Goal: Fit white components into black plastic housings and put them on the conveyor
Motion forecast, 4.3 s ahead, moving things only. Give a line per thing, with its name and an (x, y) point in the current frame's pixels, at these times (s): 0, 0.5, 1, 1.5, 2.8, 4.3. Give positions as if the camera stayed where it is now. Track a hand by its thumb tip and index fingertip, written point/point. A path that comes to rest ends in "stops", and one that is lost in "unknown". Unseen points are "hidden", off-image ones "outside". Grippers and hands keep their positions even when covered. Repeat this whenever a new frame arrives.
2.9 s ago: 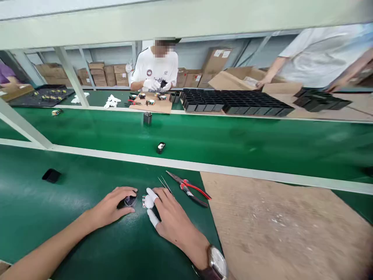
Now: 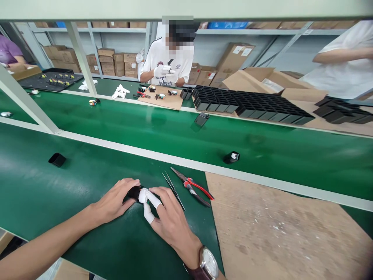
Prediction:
black plastic housing: (134, 193) (134, 194) (128, 196) (136, 197) (133, 195) (149, 196)
white component: (143, 195) (142, 197) (134, 193) (136, 196) (136, 193) hidden
metal tweezers: (174, 191) (174, 191) (174, 191) (174, 191) (148, 194) (172, 190)
left hand: (133, 198)/(140, 182) (134, 199)/(140, 183) (135, 204)/(139, 180) (134, 203)/(138, 202) (136, 203)/(139, 189) (137, 186)/(136, 187)
right hand: (151, 201)/(145, 195) (150, 203)/(144, 197) (143, 205)/(141, 200) (150, 201)/(146, 187) (161, 203)/(155, 210) (145, 203)/(147, 184)

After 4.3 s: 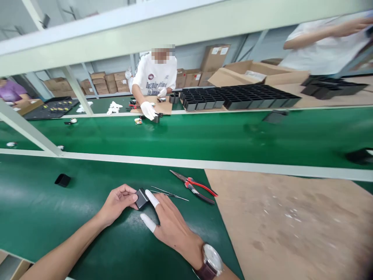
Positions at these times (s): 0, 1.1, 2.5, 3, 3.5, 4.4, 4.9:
black plastic housing: (140, 199) (160, 147) stops
black plastic housing: (63, 180) (63, 180) (105, 195) (129, 197) (127, 199) (131, 203) (134, 207)
white component: (60, 147) (70, 149) (133, 210) (144, 199) (138, 190) (136, 199) (138, 202)
left hand: (137, 195)/(137, 196) (80, 149)/(76, 146) (116, 193)/(121, 183) (134, 213)/(132, 178) (134, 210)/(138, 185) (140, 213)/(142, 192) (143, 216)/(145, 196)
right hand: (147, 211)/(146, 191) (151, 207)/(144, 203) (151, 210)/(143, 203) (156, 205)/(148, 196) (156, 202)/(150, 189) (152, 211)/(145, 203) (150, 211)/(147, 212)

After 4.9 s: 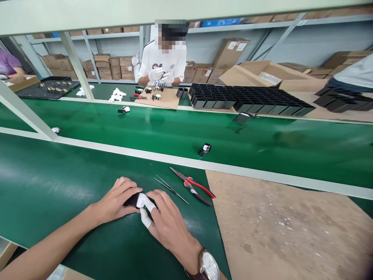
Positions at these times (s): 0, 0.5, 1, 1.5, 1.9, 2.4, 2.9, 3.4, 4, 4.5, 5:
black plastic housing: (132, 201) (139, 206) (139, 197) (143, 201) (137, 197) (138, 199) (137, 201) (137, 201) (137, 201) (140, 199) (136, 188)
metal tweezers: (172, 190) (172, 190) (172, 190) (172, 190) (150, 196) (152, 197) (151, 198) (151, 197) (151, 197) (164, 188) (172, 189)
left hand: (139, 209)/(143, 190) (140, 208)/(145, 203) (136, 203)/(142, 189) (136, 206)/(141, 204) (137, 203)/(138, 191) (139, 206)/(139, 193) (138, 206)/(139, 193) (138, 207)/(139, 193) (138, 207)/(139, 193) (135, 205)/(143, 200) (135, 185)/(134, 187)
right hand: (147, 206)/(144, 207) (140, 212)/(143, 207) (146, 205)/(140, 195) (156, 196)/(152, 183) (160, 201)/(152, 200) (159, 203)/(152, 206) (160, 204)/(155, 212) (160, 204)/(155, 211) (161, 204)/(156, 212) (167, 191)/(160, 184) (149, 201)/(147, 188)

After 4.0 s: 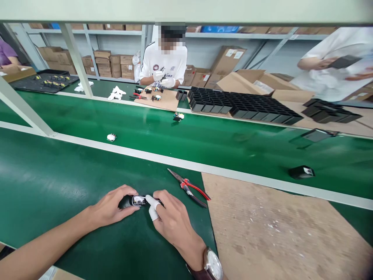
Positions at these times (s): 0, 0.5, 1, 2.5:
black plastic housing: (135, 201) (137, 199) (135, 189) (128, 135)
white component: (139, 200) (139, 199) hidden (127, 133)
metal tweezers: (149, 198) (161, 189) stops
white component: (111, 138) (111, 138) (111, 138) (157, 147)
left hand: (135, 207)/(137, 194) (132, 206)/(140, 200) (133, 186)/(132, 187) (155, 149)/(158, 146)
right hand: (159, 204)/(153, 213) (164, 191)/(158, 185) (147, 202)/(145, 189) (166, 192)/(158, 184)

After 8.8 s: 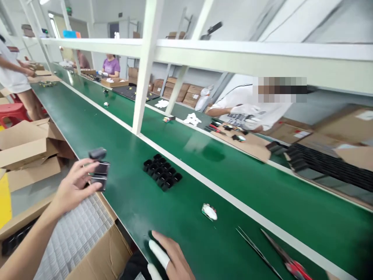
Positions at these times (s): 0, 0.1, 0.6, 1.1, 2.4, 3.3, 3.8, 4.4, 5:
large bunch of black housings: (163, 172) (163, 172) (163, 172) (163, 172) (163, 170) (171, 176) (171, 180) (169, 179) (169, 177)
small bunch of black housings: (99, 170) (136, 185) (184, 201) (178, 199) (179, 192) (183, 195) (181, 197) (178, 194) (176, 192)
left hand: (98, 184)/(98, 167) (134, 199)/(142, 182) (184, 217)/(198, 204) (182, 214)/(183, 202) (155, 160)/(154, 147) (163, 163)/(165, 154) (171, 167)/(174, 162) (160, 191)/(171, 163) (159, 187)/(171, 163)

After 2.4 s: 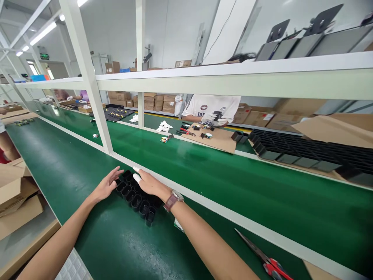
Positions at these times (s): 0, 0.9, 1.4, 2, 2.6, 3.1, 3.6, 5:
white component: (178, 225) (178, 225) (178, 225) (178, 225) (178, 225) (178, 225) (178, 225) (193, 236)
large bunch of black housings: (129, 187) (134, 192) (135, 197) (132, 196) (131, 194) (135, 189) (128, 189) (153, 220)
small bunch of black housings: (145, 208) (149, 211) (148, 212) (145, 210) (143, 208) (148, 204) (150, 204) (174, 235)
left hand: (115, 180)/(120, 166) (124, 181)/(129, 171) (133, 183)/(139, 177) (125, 212)/(135, 179) (125, 207)/(133, 179) (130, 207)/(133, 203) (147, 221)/(147, 218) (215, 223)/(202, 235)
right hand: (135, 175)/(132, 168) (144, 233)/(148, 184) (142, 233)/(145, 187) (139, 229)/(146, 186) (137, 221)/(143, 183) (199, 242)/(188, 225) (188, 267)/(182, 250) outside

